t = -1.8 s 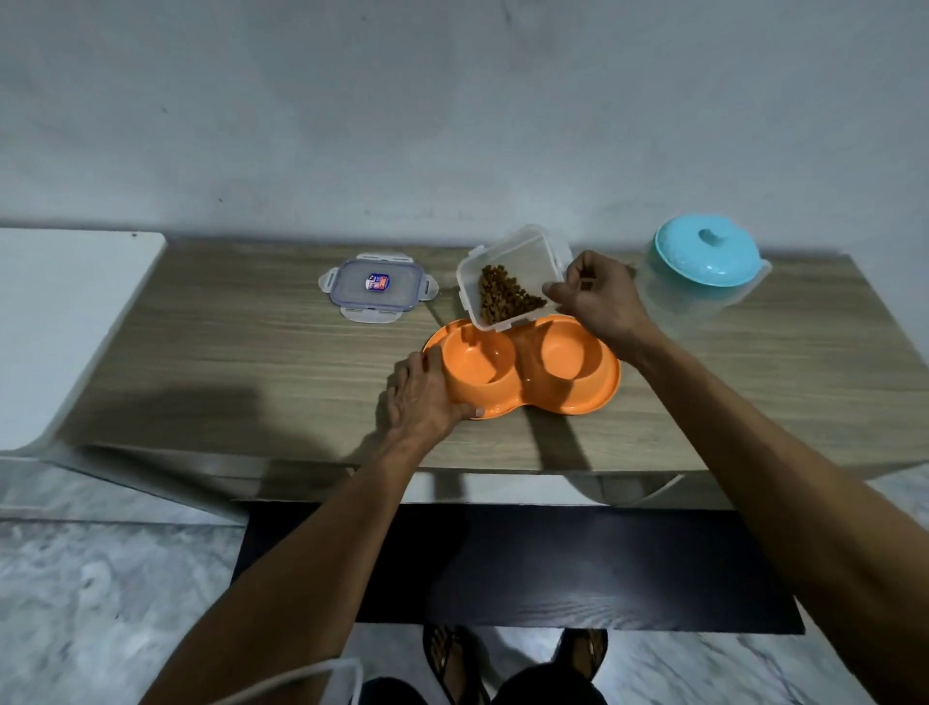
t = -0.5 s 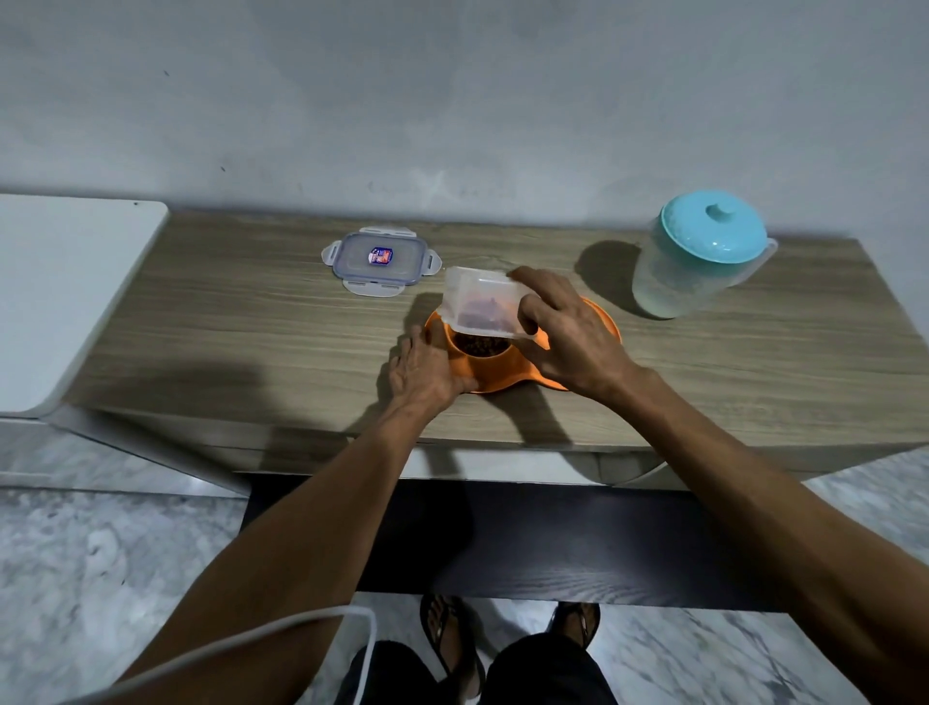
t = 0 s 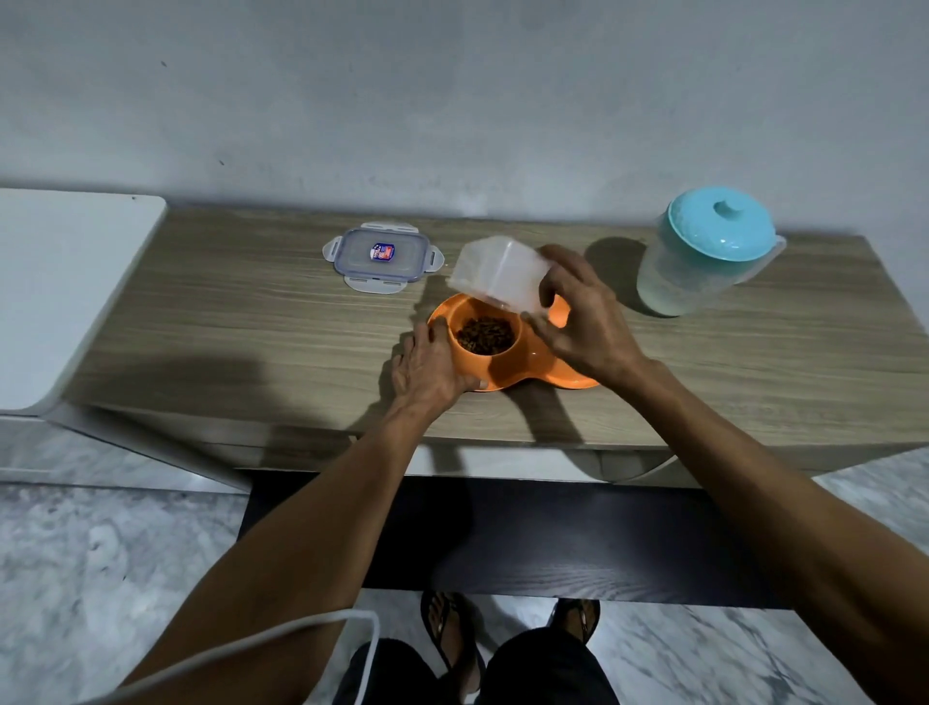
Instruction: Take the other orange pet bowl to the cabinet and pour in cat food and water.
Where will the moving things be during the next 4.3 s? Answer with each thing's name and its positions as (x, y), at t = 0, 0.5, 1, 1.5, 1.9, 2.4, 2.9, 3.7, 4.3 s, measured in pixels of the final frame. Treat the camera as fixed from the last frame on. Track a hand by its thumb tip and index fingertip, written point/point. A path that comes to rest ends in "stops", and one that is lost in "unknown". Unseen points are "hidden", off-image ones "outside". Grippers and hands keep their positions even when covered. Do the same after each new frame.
clear plastic box: (499, 275) (502, 237) (495, 243) stops
water pitcher with blue lid: (704, 251) (704, 251) (704, 251) (704, 251) (704, 251) (709, 249) (693, 258) (678, 265) (682, 264)
left hand: (487, 384)/(441, 318) (486, 383)/(442, 316) (485, 382)/(439, 316) (551, 362)/(502, 288) (588, 360)/(531, 297) (588, 361)/(534, 306) (591, 360)/(538, 303) (589, 364)/(535, 310) (590, 363)/(535, 310)
right hand: (532, 316)/(548, 304) (536, 241)/(546, 244) (541, 244)/(545, 256) (696, 173)/(680, 184) (784, 208)/(759, 220) (749, 231)/(754, 239) (742, 198)/(761, 215) (718, 209)/(734, 229) (724, 208)/(742, 225)

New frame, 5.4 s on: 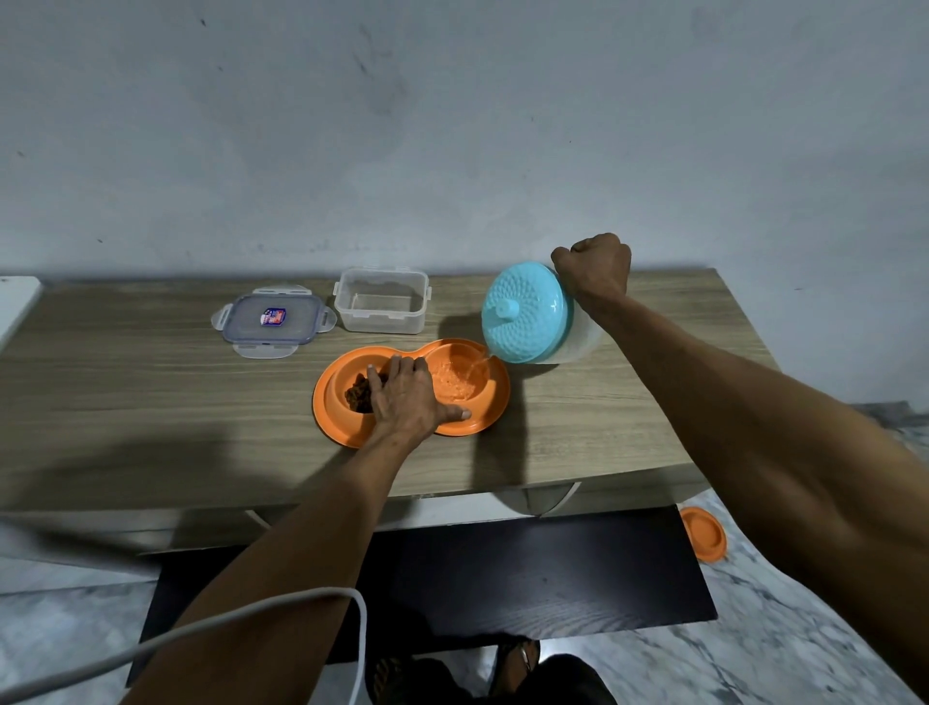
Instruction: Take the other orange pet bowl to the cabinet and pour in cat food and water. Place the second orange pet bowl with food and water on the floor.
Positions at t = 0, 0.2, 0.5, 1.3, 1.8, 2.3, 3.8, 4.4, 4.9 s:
orange double pet bowl: (424, 390) (424, 390) (424, 390) (424, 390) (424, 390) (424, 390) (591, 442) outside outside
left hand: (470, 411)/(420, 360) (470, 411)/(420, 360) (470, 411)/(420, 360) (470, 410)/(421, 358) (469, 409)/(418, 356) (471, 407)/(419, 355) (517, 422)/(491, 416) outside/(909, 498) outside
right hand: (569, 259)/(581, 275) (569, 259)/(582, 274) (570, 258)/(583, 273) (573, 270)/(588, 276) (577, 276)/(578, 278) (617, 268)/(594, 286) (680, 447)/(685, 473) outside outside

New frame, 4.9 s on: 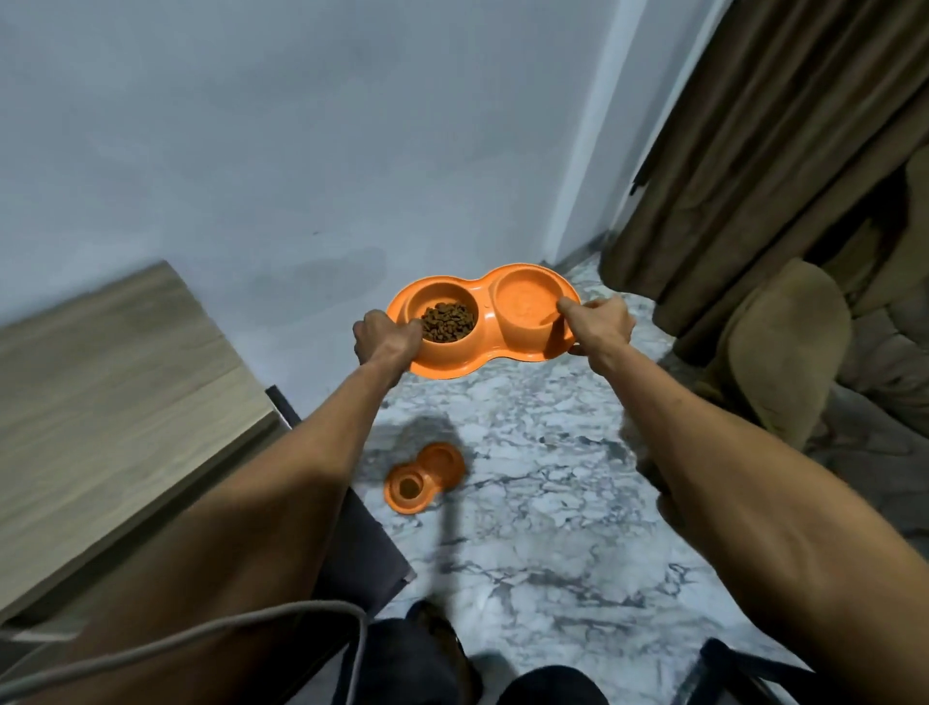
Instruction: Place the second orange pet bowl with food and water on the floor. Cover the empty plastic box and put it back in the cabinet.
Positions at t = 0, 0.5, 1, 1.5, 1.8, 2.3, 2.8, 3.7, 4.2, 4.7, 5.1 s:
orange double pet bowl: (486, 318) (488, 325) (487, 398) (494, 434) stops
left hand: (417, 321)/(402, 335) (451, 328)/(439, 342) (468, 403)/(459, 415) (478, 441)/(479, 445) (478, 442)/(472, 451) (478, 427)/(468, 440) (443, 357)/(427, 382) outside outside outside outside
right hand: (558, 299)/(577, 312) (538, 300)/(549, 305) (520, 375)/(527, 375) (520, 412)/(526, 413) (517, 412)/(523, 413) (518, 393)/(521, 400) (479, 315)/(492, 318) (24, 505)/(32, 528) outside outside outside

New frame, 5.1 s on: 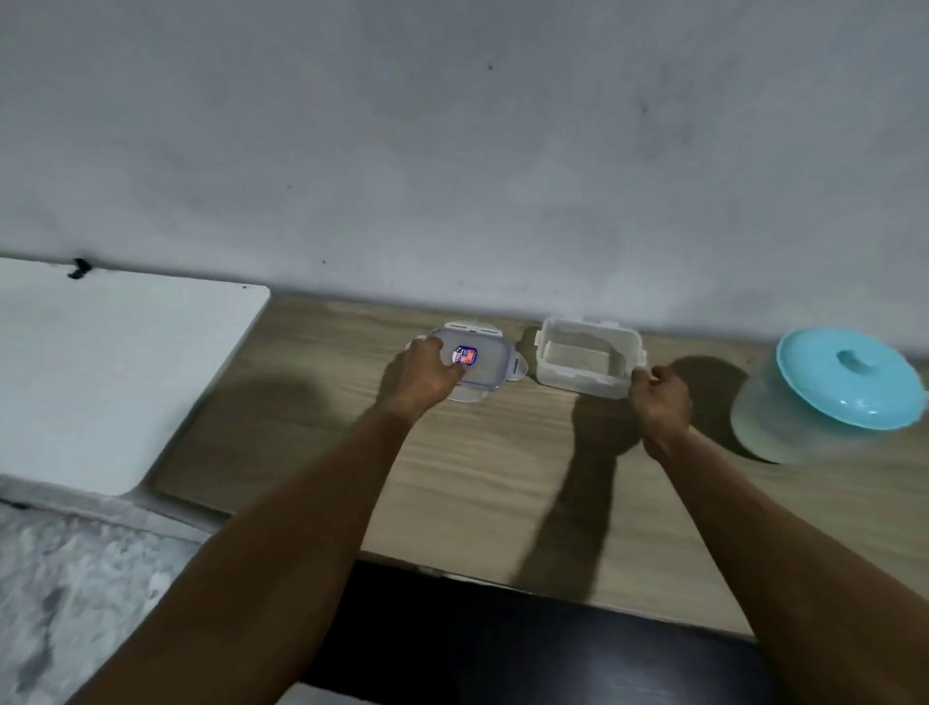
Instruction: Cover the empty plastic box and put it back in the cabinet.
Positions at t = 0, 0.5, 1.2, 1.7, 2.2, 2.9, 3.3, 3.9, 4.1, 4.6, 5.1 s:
clear plastic box: (588, 358) (584, 356) (580, 353) (578, 373) (578, 375) (573, 370) (572, 373) (568, 374) (570, 376) stops
clip-on box lid with sticker: (467, 359) (468, 360) (474, 304) (582, 334) (584, 340) (577, 341) (572, 343) (571, 341) (572, 341) (576, 343) (582, 344)
left hand: (465, 367)/(441, 354) (473, 381)/(441, 334) (437, 280)/(438, 286) (546, 303)/(546, 310) (555, 310)/(548, 306) (558, 356)/(550, 336) (556, 361)/(539, 331) (556, 358)/(542, 335) (557, 359)/(542, 336) (554, 362)/(541, 308) (558, 363)/(525, 330)
right hand: (638, 368)/(646, 374) (629, 363)/(627, 361) (630, 363)/(625, 364) (651, 347)/(643, 349) (642, 356)/(640, 355) (567, 387)/(584, 301) (574, 393)/(574, 307) (576, 390)/(571, 311) (576, 394)/(569, 306) (569, 390)/(577, 307) (620, 345)/(621, 355)

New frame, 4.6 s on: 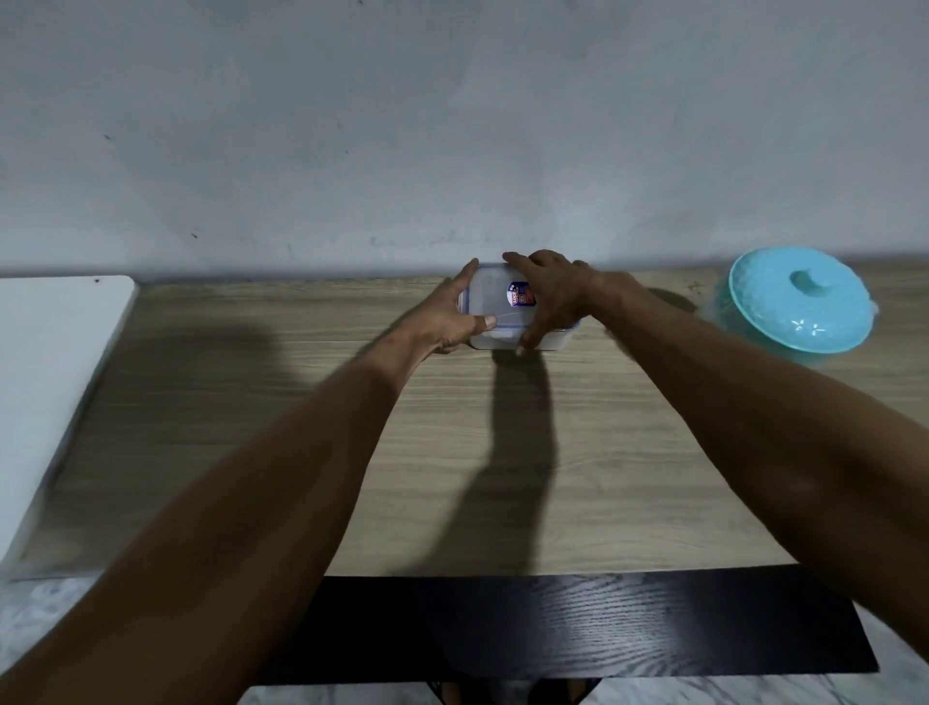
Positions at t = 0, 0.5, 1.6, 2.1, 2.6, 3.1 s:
clear plastic box: (515, 334) (520, 334) (531, 382) (563, 638) outside (471, 549)
clip-on box lid with sticker: (515, 297) (522, 297) (534, 339) (564, 589) (505, 692) (467, 524)
left hand: (494, 322)/(472, 260) (499, 324)/(457, 289) (496, 362)/(491, 355) (503, 649)/(495, 612) outside/(448, 695) (450, 564)/(412, 528)
right hand: (515, 352)/(512, 254) (564, 292)/(565, 302) (586, 342)/(577, 350) (656, 578)/(629, 573) (570, 687)/(557, 674) (514, 527)/(516, 513)

